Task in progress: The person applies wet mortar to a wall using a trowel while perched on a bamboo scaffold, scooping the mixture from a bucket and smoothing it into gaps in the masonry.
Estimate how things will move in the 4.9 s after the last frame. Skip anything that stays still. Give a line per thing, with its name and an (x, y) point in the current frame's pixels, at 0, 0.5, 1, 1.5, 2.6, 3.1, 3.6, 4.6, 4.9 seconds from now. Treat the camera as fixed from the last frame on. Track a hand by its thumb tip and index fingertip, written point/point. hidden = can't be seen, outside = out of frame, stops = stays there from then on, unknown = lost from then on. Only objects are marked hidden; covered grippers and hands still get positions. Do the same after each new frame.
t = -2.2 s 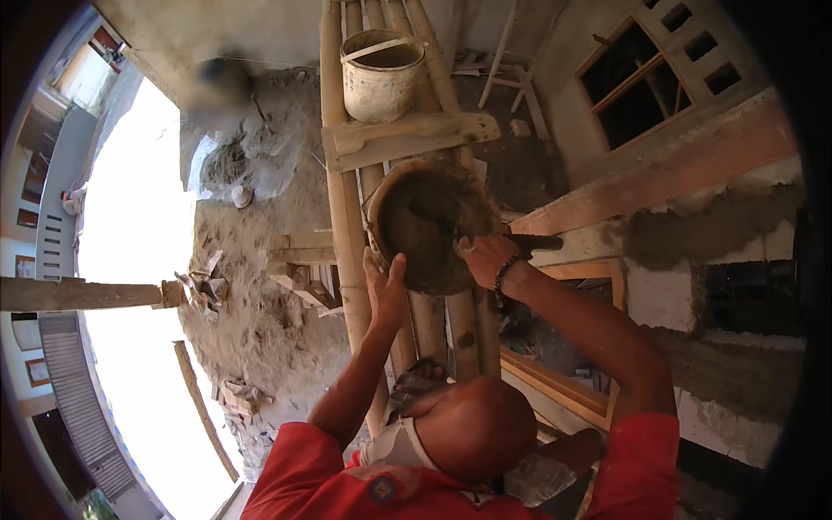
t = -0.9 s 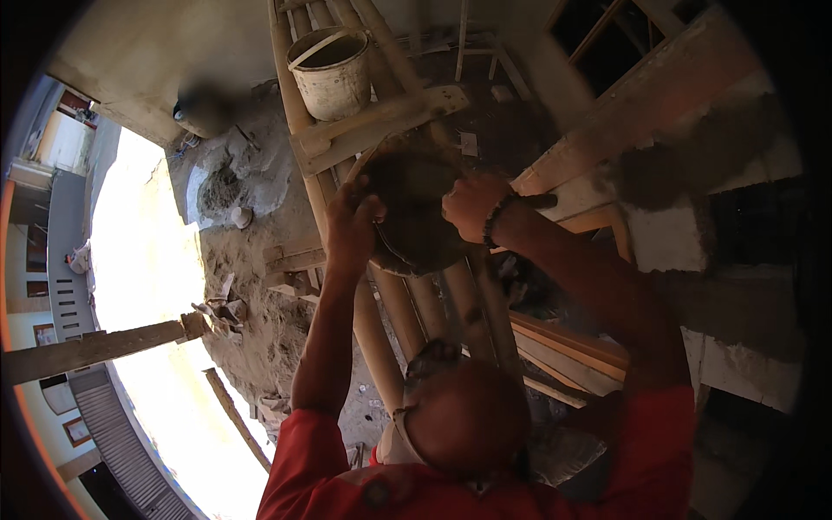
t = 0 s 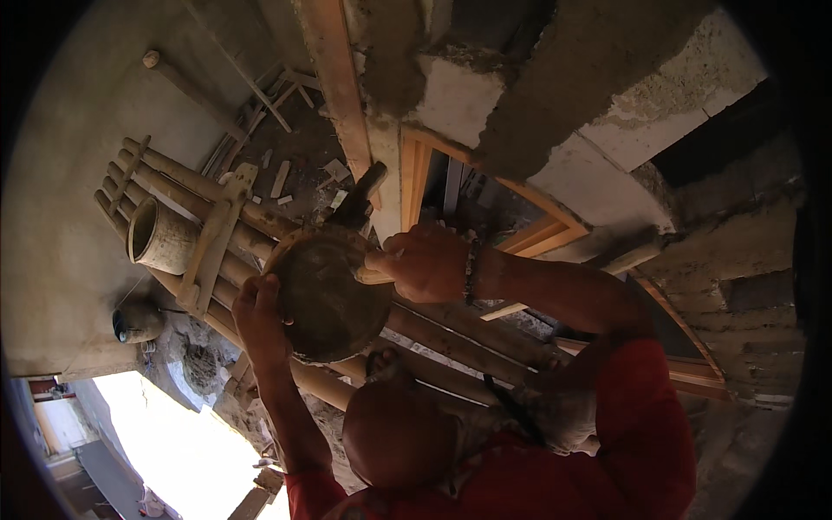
dark mortar bucket: (325, 294) (356, 290) (353, 298) (362, 296) (347, 301) (350, 300) (349, 298) (353, 297) (358, 295)
wooden-handled trowel: (365, 274) (360, 259) (373, 315) (378, 289) (355, 262) (329, 269) (355, 269) (349, 279) (348, 284)
left hand: (271, 273)/(279, 282) (333, 274)/(333, 290) (291, 260)/(292, 268) (305, 312)/(294, 303) (321, 328)/(306, 311) (313, 308)/(306, 286) (312, 296)/(308, 271) (334, 352)/(338, 347) (315, 330)/(321, 325)
right hand: (399, 276)/(375, 261) (381, 274)/(387, 273) (390, 332)/(396, 321) (391, 309)/(397, 304) (345, 267)/(348, 262) (323, 280)/(325, 267) (347, 275)/(350, 268) (341, 291)/(345, 283) (349, 301)/(350, 287)

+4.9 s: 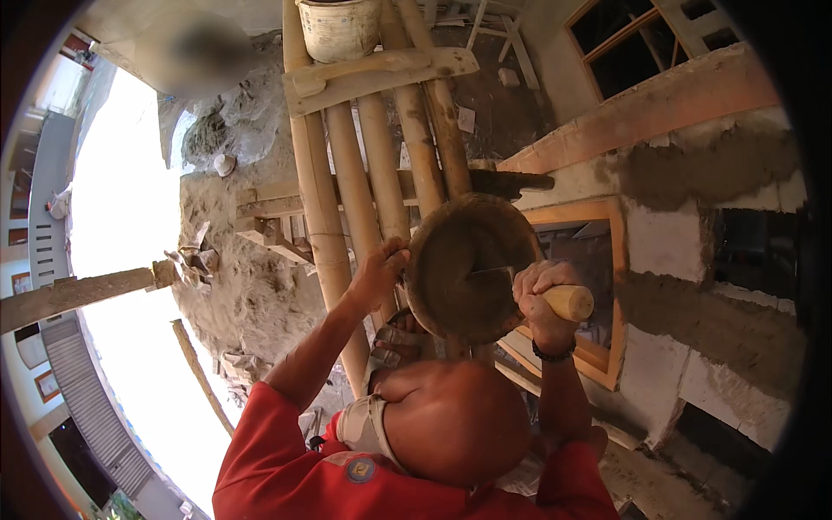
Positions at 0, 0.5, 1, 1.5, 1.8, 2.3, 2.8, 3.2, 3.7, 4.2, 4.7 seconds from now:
dark mortar bucket: (473, 269) (474, 268) (475, 263) (474, 267) (475, 266) (474, 269) (474, 271) (478, 269) (482, 273) (498, 280) (493, 284)
wooden-handled trowel: (533, 286) (510, 265) (511, 246) (530, 284) (505, 246) (520, 273) (518, 262) (514, 263) (526, 262) (540, 270) (538, 282)
left hand: (404, 252)/(410, 251) (415, 238)/(419, 239) (428, 211)/(431, 216) (436, 208)/(440, 208) (441, 206)/(443, 207) (456, 206)/(455, 207) (465, 205)/(461, 202) (454, 218)/(444, 204) (434, 296)/(431, 293) (447, 275)/(440, 275) (443, 268)/(432, 268)
right hand: (516, 296)/(534, 291) (492, 269)/(503, 267) (488, 246)/(501, 243) (513, 303)/(533, 294) (483, 246)/(494, 242) (499, 289)/(519, 282) (502, 272)/(510, 272) (494, 261)/(505, 259) (510, 266)/(519, 267) (520, 266)/(532, 265) (521, 287)/(532, 287)

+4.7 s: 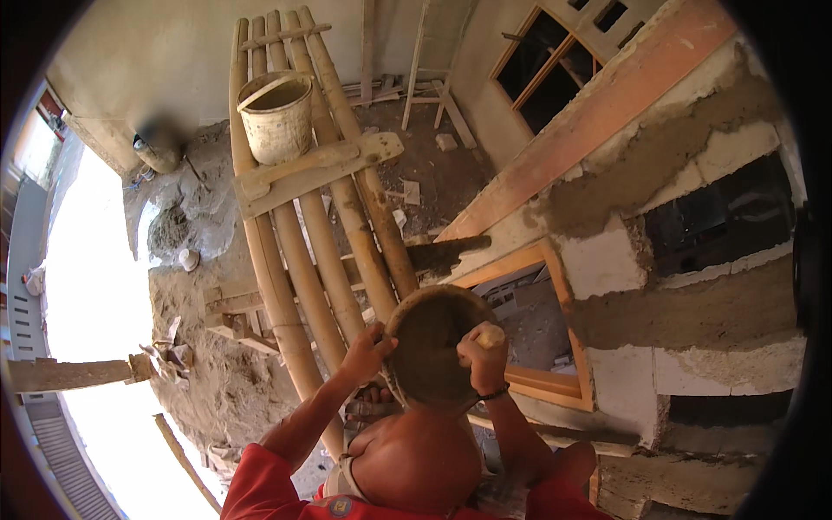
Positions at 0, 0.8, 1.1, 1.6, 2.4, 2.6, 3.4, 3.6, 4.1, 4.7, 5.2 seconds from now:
wooden-handled trowel: (478, 337) (482, 341) (474, 341) (483, 358) (482, 349) (491, 355) (462, 344) (471, 356) (479, 337) (469, 362) (489, 340)
left hand: (393, 342)/(384, 344) (401, 334)/(393, 335) stops
right hand: (464, 344)/(473, 342) (465, 345)/(475, 344) (461, 340)/(473, 338) (471, 360)/(480, 357) (466, 352)/(477, 351) (475, 364)/(494, 355) (443, 350)/(452, 349) (453, 360)/(463, 358) (466, 335)/(474, 335) (454, 367)/(463, 364) (469, 342)/(484, 341)

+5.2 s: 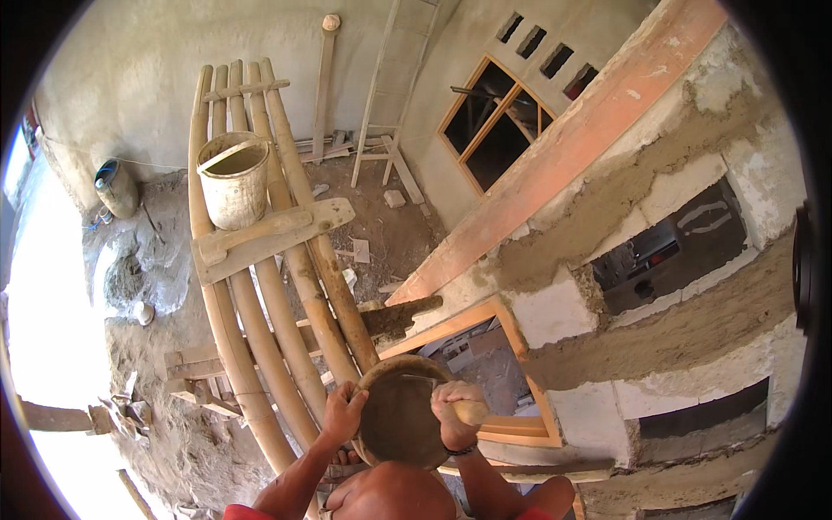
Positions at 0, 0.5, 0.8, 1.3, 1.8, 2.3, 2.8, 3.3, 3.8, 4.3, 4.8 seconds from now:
wooden-handled trowel: (450, 399) (457, 408) (418, 401) (459, 407) (414, 380) (407, 435) (450, 410) (441, 426) (438, 444) (442, 408) (437, 450)
left hand: (365, 394)/(356, 401) (365, 395)/(357, 401) (361, 390)/(355, 397) (365, 392)/(360, 397) (373, 384)/(364, 388) (374, 382)/(366, 387) (370, 381)/(365, 386) (364, 398)/(362, 402) (365, 405)/(364, 408) stops
right hand: (430, 402)/(445, 400) (440, 414)/(458, 406) (401, 408)/(411, 404) (444, 412)/(461, 406) (403, 395)/(413, 387) (402, 455)/(407, 442) (428, 412)/(442, 407) (427, 428)/(440, 422) (456, 452)/(452, 441) (456, 417)/(453, 412) (448, 468)/(438, 458)

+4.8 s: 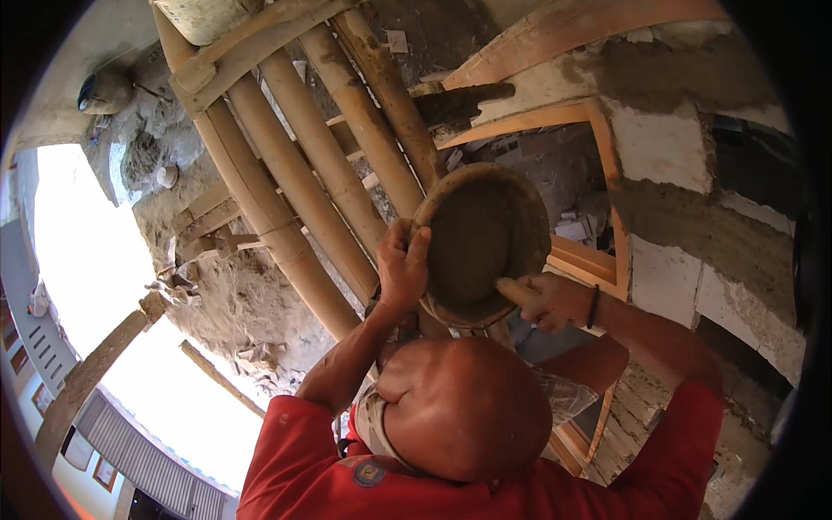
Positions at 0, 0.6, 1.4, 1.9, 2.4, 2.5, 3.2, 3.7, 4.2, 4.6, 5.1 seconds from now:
wooden-handled trowel: (512, 290) (504, 299) (508, 290) (515, 310) (512, 276) (502, 289) (536, 236) (520, 271) (514, 300) (518, 284) (506, 300)
left hand: (424, 230)/(422, 234) (423, 227)/(419, 227) (415, 225)/(411, 227) (407, 223)/(402, 236) (409, 222)/(404, 237) (414, 223)/(409, 237) (417, 221)/(416, 230) (421, 227)/(417, 232) (420, 223)/(416, 228) (419, 223)/(413, 227) (431, 257)/(410, 221)
right hand: (525, 319)/(511, 298) (511, 327)/(502, 291) (521, 327)/(515, 295) (531, 326)/(519, 305) (529, 314)/(521, 289) (527, 321)/(520, 301) (557, 269)/(549, 245) (543, 292)/(520, 274) (529, 327)/(515, 290) (536, 316)/(524, 283) (525, 321)/(509, 296)

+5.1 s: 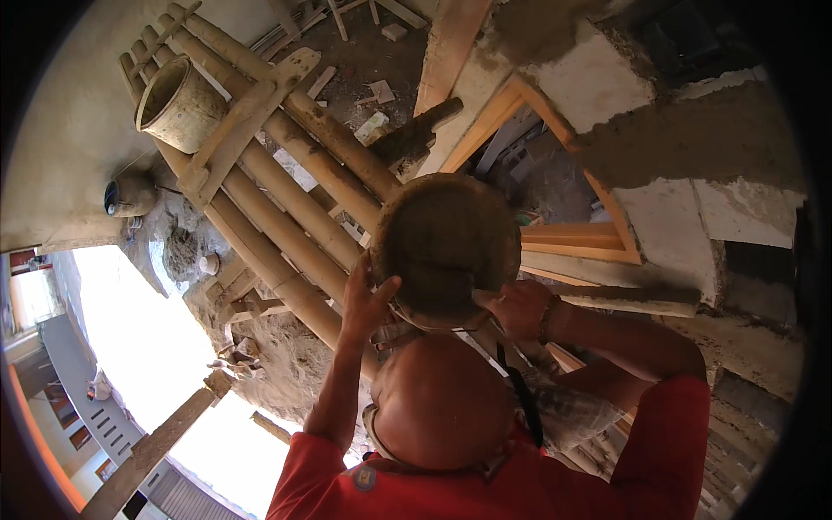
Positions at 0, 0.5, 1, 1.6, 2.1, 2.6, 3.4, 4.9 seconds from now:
wooden-handled trowel: (478, 295) (487, 259) (488, 271) (483, 292) (493, 274) (476, 278) (495, 273) (537, 273)
white bucket with handle: (181, 105) (181, 105) (181, 105) (178, 110) (173, 117) (171, 121) (170, 93) (374, 215)
left hand: (397, 276)/(377, 251) (393, 281)/(368, 251) (180, 128)/(145, 149) (136, 122)/(134, 135) (125, 127)/(133, 131) (149, 144)/(143, 138) (131, 135)/(142, 121) (296, 190)/(319, 130)
right hand: (503, 311)/(481, 291) (521, 286)/(497, 262) (507, 286)/(484, 261) (500, 316)/(484, 292) (515, 308)/(495, 274) (495, 306)/(479, 278) (519, 300)/(500, 269) (564, 297)/(546, 272)

